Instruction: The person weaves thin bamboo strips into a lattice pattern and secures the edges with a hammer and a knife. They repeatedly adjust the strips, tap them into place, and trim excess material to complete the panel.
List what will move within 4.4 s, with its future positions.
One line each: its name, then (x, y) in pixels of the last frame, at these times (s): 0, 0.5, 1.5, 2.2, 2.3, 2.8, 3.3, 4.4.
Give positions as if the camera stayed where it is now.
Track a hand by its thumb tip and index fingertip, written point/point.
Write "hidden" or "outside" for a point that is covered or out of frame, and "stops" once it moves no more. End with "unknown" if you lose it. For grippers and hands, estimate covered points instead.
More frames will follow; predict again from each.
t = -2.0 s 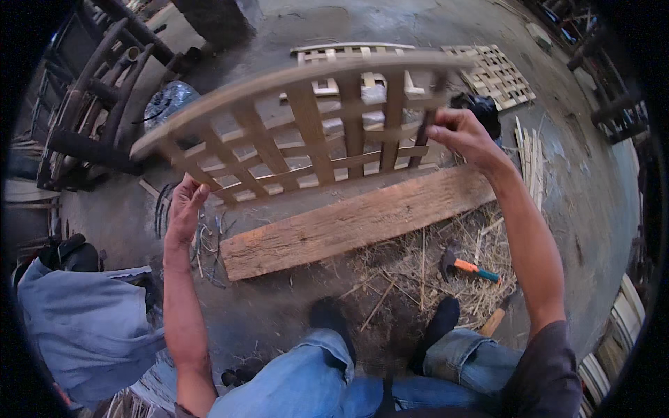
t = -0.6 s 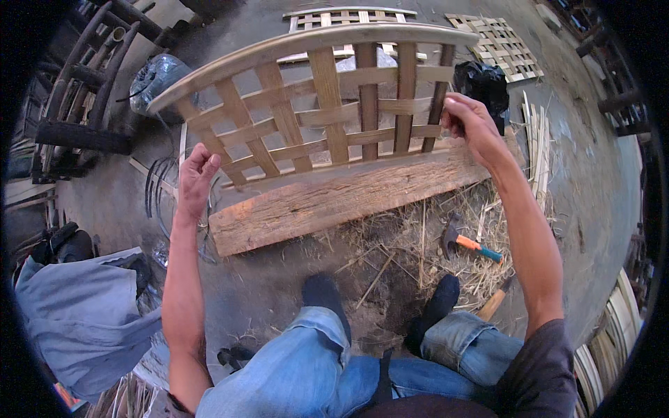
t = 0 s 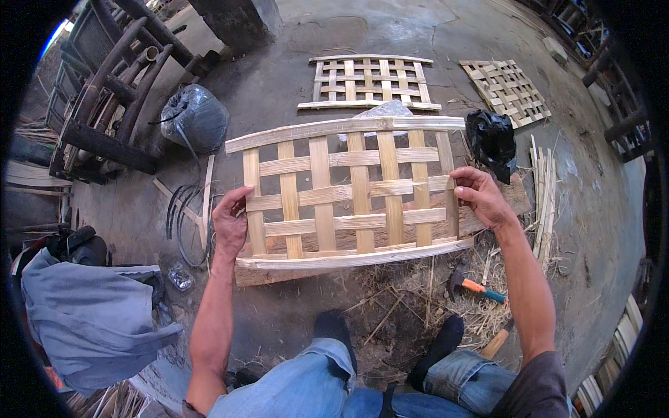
left hand: (257, 208)/(250, 188) (255, 207)/(249, 189) (257, 208)/(249, 184) (264, 203)/(269, 207) (266, 204)/(270, 208) (267, 205)/(274, 208) (267, 204)/(272, 208) (261, 199)/(264, 194)
right hand: (456, 192)/(450, 176) (453, 191)/(449, 174) (457, 189)/(450, 172) (461, 174)/(459, 176) (460, 174)/(458, 177) (454, 179)/(450, 182) (445, 192)/(444, 194) (431, 221)/(432, 218)

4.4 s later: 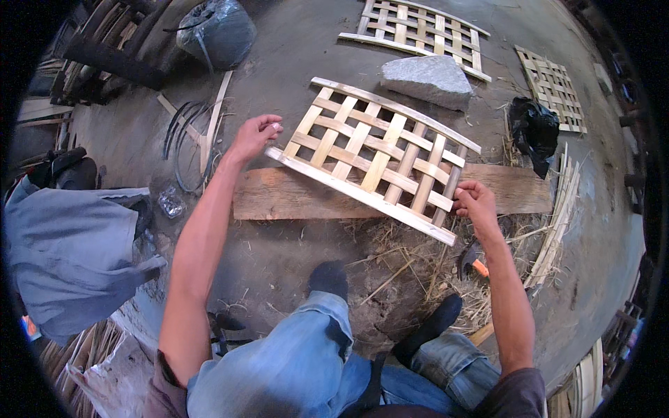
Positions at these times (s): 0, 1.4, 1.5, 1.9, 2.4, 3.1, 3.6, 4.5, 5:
woven bamboo lattice panel with edge rails: (376, 149) (393, 109) (387, 134) (381, 164) (386, 169) (399, 177) stops
left hand: (277, 126)/(280, 121) (198, 33)/(207, 47) (203, 38)/(211, 56) (217, 62)/(223, 74) (245, 72)/(247, 92) (296, 291)/(294, 287) (313, 307)/(314, 304) (324, 320)/(326, 318) (324, 323)/(327, 322)
right hand: (457, 190)/(458, 187) (554, 117)/(547, 113) (550, 118)/(542, 117) (534, 129)/(526, 133) (520, 133)/(513, 137) (516, 322)/(518, 318) (469, 342)/(472, 336) (478, 328)/(479, 319) (478, 326)/(480, 317)

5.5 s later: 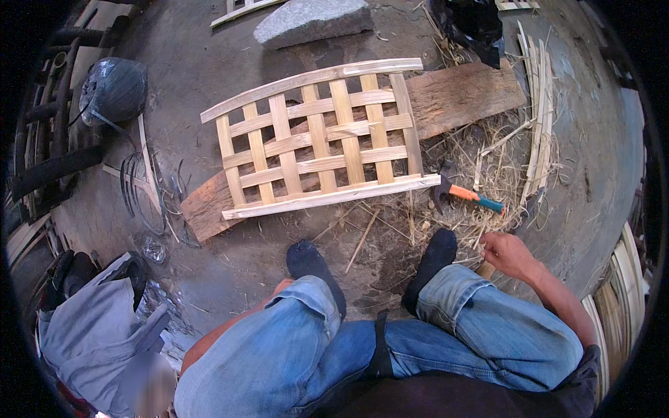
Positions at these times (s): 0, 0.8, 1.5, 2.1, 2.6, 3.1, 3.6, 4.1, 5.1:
woven bamboo lattice panel with edge rails: (316, 137) (312, 134) (325, 122) (324, 89) (359, 127) (363, 139) (365, 141) (356, 116) (347, 110)
left hand: (324, 294)/(327, 292) (224, 146)/(222, 131) (206, 125)/(211, 103) (189, 135)/(198, 129) (223, 156)/(236, 155) (229, 151)/(240, 155) (233, 153)/(243, 158) (227, 149)/(236, 146) (207, 155)/(205, 135)
right hand: (484, 256)/(484, 245) (417, 171)/(411, 164) (464, 136)/(458, 127) (513, 94)/(502, 96) (502, 105)/(499, 116) (503, 107)/(492, 111) (496, 109)/(487, 115) (509, 104)/(490, 106) (491, 149)/(499, 136)

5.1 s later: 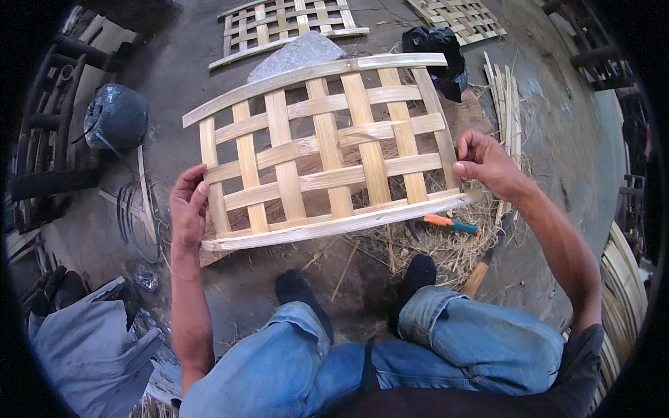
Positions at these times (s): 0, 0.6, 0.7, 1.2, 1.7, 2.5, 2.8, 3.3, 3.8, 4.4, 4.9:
woven bamboo lattice panel with edge rails: (326, 144) (328, 138) (331, 152) (344, 157) (340, 174) (332, 158) (343, 155) (348, 167) (348, 165) (334, 146) (345, 171)
left hand: (205, 184)/(203, 166) (214, 183)/(202, 164) (219, 186)/(207, 170) (220, 192)/(207, 175) (218, 184)/(208, 168) (217, 187)/(219, 175) (218, 175)/(224, 178) (230, 180)/(234, 184) (230, 177)/(235, 180) (204, 181)/(213, 184) (226, 182)/(239, 187)
right hand: (454, 170)/(462, 157) (451, 163)/(448, 156) (455, 166)/(444, 161) (459, 166)/(458, 160) (453, 168)/(449, 157) (456, 149)/(445, 148) (453, 140)/(453, 151) (451, 151)/(451, 162) (451, 150)/(446, 143) (461, 137)/(462, 144) (455, 139)/(462, 157)

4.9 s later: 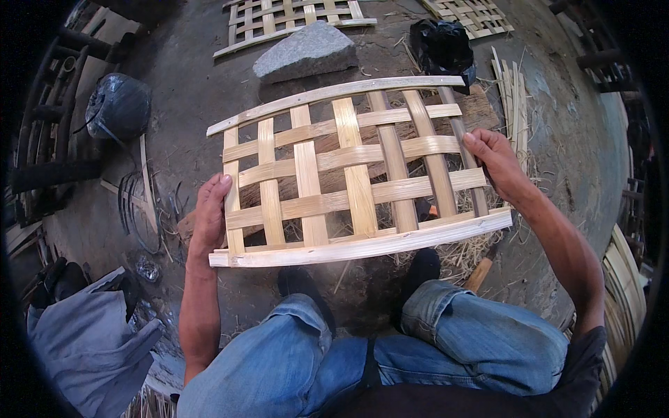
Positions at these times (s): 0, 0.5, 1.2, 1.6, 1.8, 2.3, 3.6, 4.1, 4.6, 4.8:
woven bamboo lattice panel with edge rails: (350, 165) (349, 162) (330, 152) stops
woven bamboo lattice panel with edge rails: (290, 17) (290, 17) (290, 17) (290, 17) (293, 13) outside outside (260, 12) (270, 21) (270, 21)
left hand: (228, 176)/(241, 180) (233, 175)/(245, 181) (208, 120)/(209, 111) (224, 64)/(223, 53) (222, 66)/(221, 57) outside (134, 22)/(143, 22) (203, 74)/(202, 62) (222, 129)/(220, 122) (240, 148)/(242, 142)
right hand: (463, 136)/(469, 154) (459, 146)/(458, 158) (438, 174)/(433, 165) (449, 196)/(446, 192) (450, 207)/(447, 205) (448, 201)/(446, 197) (451, 206)/(448, 202) (457, 216)/(454, 214) (444, 197)/(441, 189) (436, 193)/(432, 192)

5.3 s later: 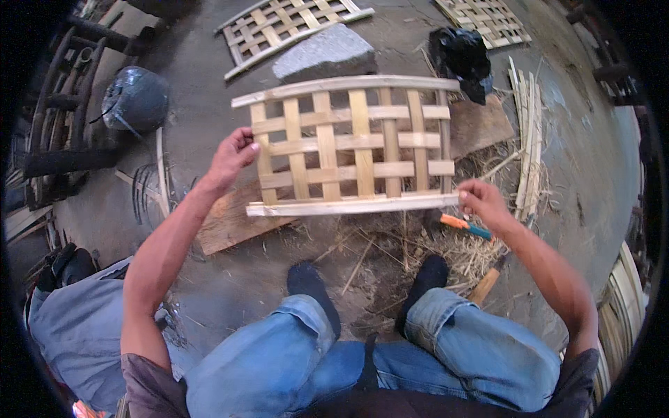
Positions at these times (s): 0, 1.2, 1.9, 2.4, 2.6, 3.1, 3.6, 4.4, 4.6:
woven bamboo lattice panel with edge rails: (353, 142) (352, 133) (348, 134) (344, 131) (343, 133) (316, 117) (323, 143) (336, 146) (337, 145)
left hand: (257, 146)/(259, 135) (254, 142)/(255, 133) (250, 143)/(252, 133) (245, 142)/(247, 132) (234, 125)/(233, 110) (171, 85)/(179, 84) (195, 108)/(200, 112) (252, 184)/(254, 176) (236, 174)/(240, 164)
right hand: (461, 195)/(456, 191) (465, 179)/(460, 175) (458, 187)/(457, 174) (461, 186)/(461, 172) (476, 173)/(478, 162) (506, 129)/(496, 135) (494, 136)/(487, 146) (448, 181)/(453, 172) (462, 211)/(465, 202)

